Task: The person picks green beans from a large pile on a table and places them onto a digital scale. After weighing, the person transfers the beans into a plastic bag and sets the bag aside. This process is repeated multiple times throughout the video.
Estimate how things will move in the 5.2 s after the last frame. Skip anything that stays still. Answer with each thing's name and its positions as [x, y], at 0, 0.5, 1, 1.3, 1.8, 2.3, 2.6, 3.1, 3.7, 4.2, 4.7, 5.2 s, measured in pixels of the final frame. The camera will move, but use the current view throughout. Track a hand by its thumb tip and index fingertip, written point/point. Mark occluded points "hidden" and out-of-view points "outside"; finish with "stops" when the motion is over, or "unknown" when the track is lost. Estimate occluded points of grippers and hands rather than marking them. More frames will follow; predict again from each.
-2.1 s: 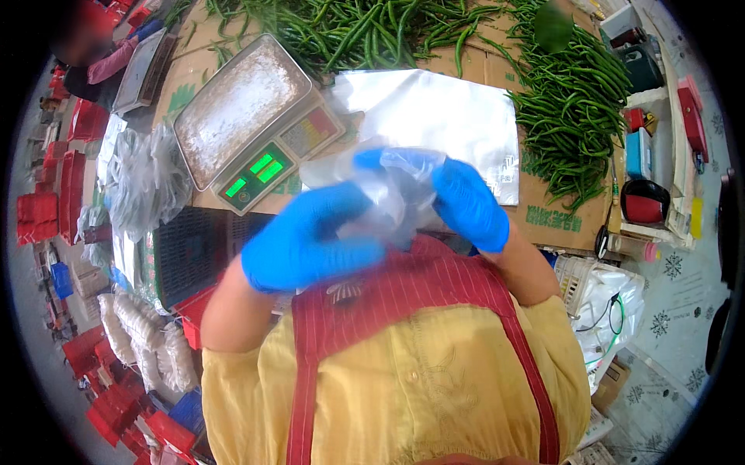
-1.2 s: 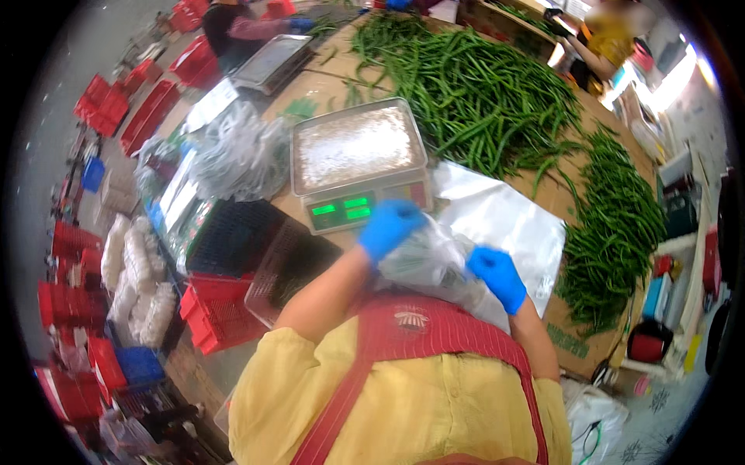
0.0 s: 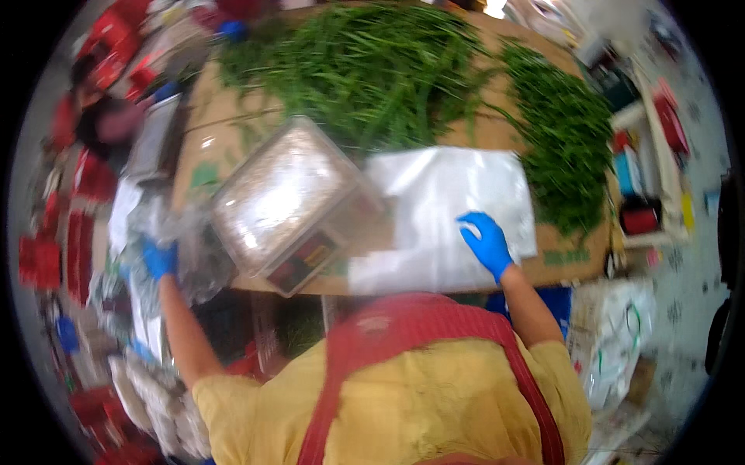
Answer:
filled clear plastic bag: [192, 250] [177, 247] stops
empty clear plastic bag: [448, 209] [474, 225] [490, 237] [500, 233] [511, 265] [487, 247] [486, 237] [490, 242] [488, 242] [497, 235] [445, 241] [417, 235]
bunch of green beans: hidden hidden hidden hidden hidden [595, 137] [589, 124] [583, 127] [635, 98] [609, 114] [267, 159] [280, 207]
left hand: [175, 236]/[149, 227] [377, 230]/[373, 211] [458, 244]/[450, 230] [387, 224]/[368, 193] [449, 216]/[454, 213] [418, 228]/[419, 233] [418, 234]/[419, 239] [418, 236]/[421, 240] [419, 238]/[421, 243] [430, 244]/[431, 250] [423, 243]/[418, 245] [414, 236]/[414, 237]
right hand: [465, 232]/[463, 222] [510, 214]/[506, 205] [485, 238]/[479, 234] [543, 230]/[539, 226] [516, 240]/[513, 228] [594, 153]/[605, 114] [591, 140]/[589, 98] [594, 148]/[591, 117] [630, 119]/[636, 96] [619, 122]/[579, 88] [304, 159]/[280, 134] [326, 195]/[290, 196]

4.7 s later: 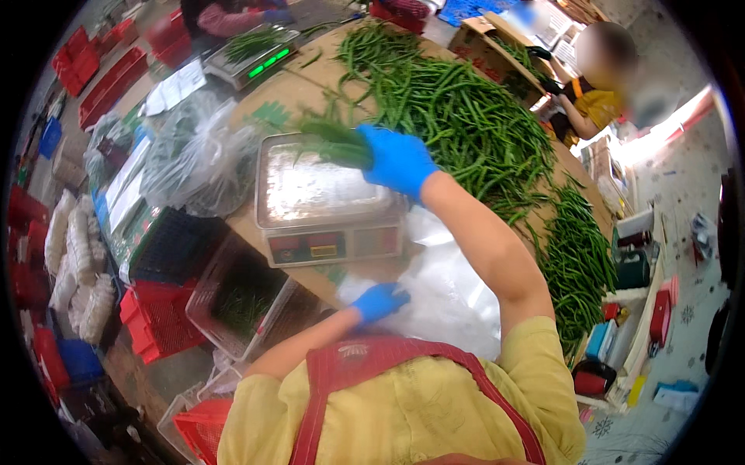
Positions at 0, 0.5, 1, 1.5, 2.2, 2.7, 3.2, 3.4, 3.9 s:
empty clear plastic bag: [436, 305] [426, 292] [424, 293] [428, 293] [416, 297] [412, 294] [410, 299] [412, 297] [421, 292]
bunch of green beans: [343, 144] [316, 189] [315, 179] [308, 180] [310, 173] stops
curved green bean: hidden hidden hidden hidden [308, 201] [298, 113] [174, 270] hidden hidden
left hand: [410, 297]/[403, 296] [407, 287]/[403, 288] [406, 287]/[402, 292] [409, 288]/[406, 289] [403, 283]/[395, 271] [398, 287]/[391, 274] stops
right hand: [370, 167]/[365, 132] [360, 207]/[331, 187] [348, 162]/[335, 144] [342, 157]/[330, 144] [287, 203]/[282, 204] [321, 84]/[319, 77] [242, 201]/[235, 175] [339, 215]/[339, 206] [379, 196]/[371, 182]

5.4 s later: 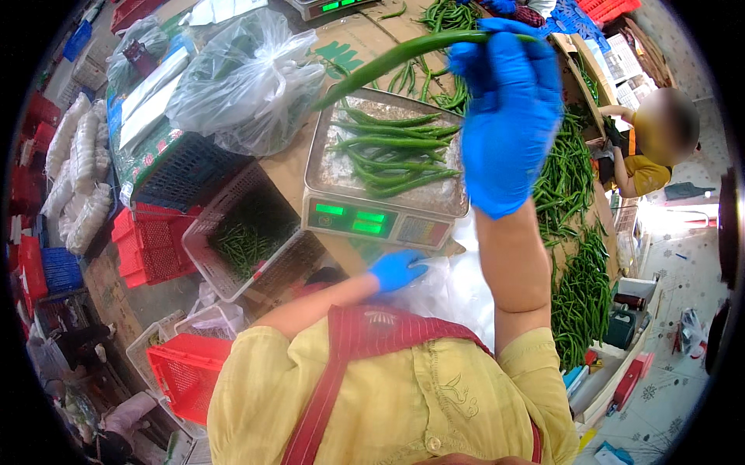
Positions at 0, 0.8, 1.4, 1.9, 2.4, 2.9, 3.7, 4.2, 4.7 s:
bunch of green beans: [393, 151] [386, 143] [377, 136] [381, 151] [397, 151] [397, 145] [384, 154] [395, 156] [395, 153]
long green bean: [413, 49] [387, 165] hidden hidden hidden hidden hidden hidden hidden
left hand: [424, 270]/[422, 257] [423, 274]/[419, 260] [426, 271]/[421, 258] [412, 246]/[421, 217] [396, 217]/[407, 188] [398, 198]/[407, 175] [335, 83]/[346, 87] [360, 92]/[366, 90] [362, 105]/[369, 105]
right hand: [503, 45]/[498, 25] [417, 182]/[404, 160] [397, 164]/[384, 138] [404, 149]/[407, 125] [430, 127]/[432, 109] [447, 143]/[444, 125] [483, 262]/[478, 254] [422, 130]/[421, 123] [435, 133]/[438, 125]

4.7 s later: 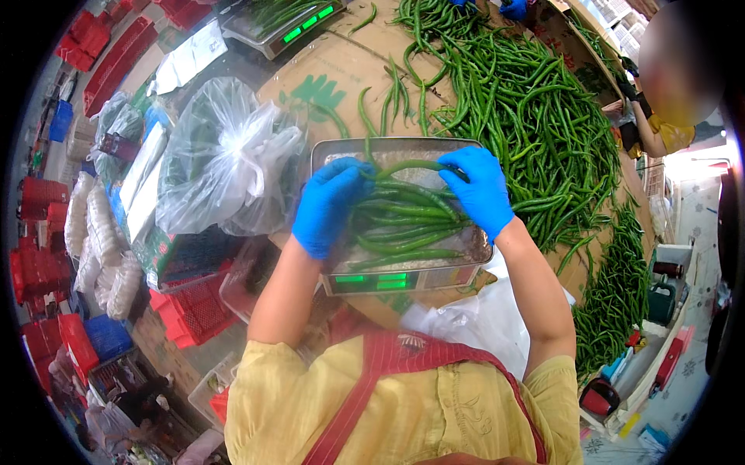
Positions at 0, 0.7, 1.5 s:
left hand: [352, 172]/[361, 166] [354, 151]/[365, 129] [364, 175]/[369, 170]
right hand: [443, 175]/[444, 164] [435, 185]/[435, 176] [381, 195]/[378, 187]

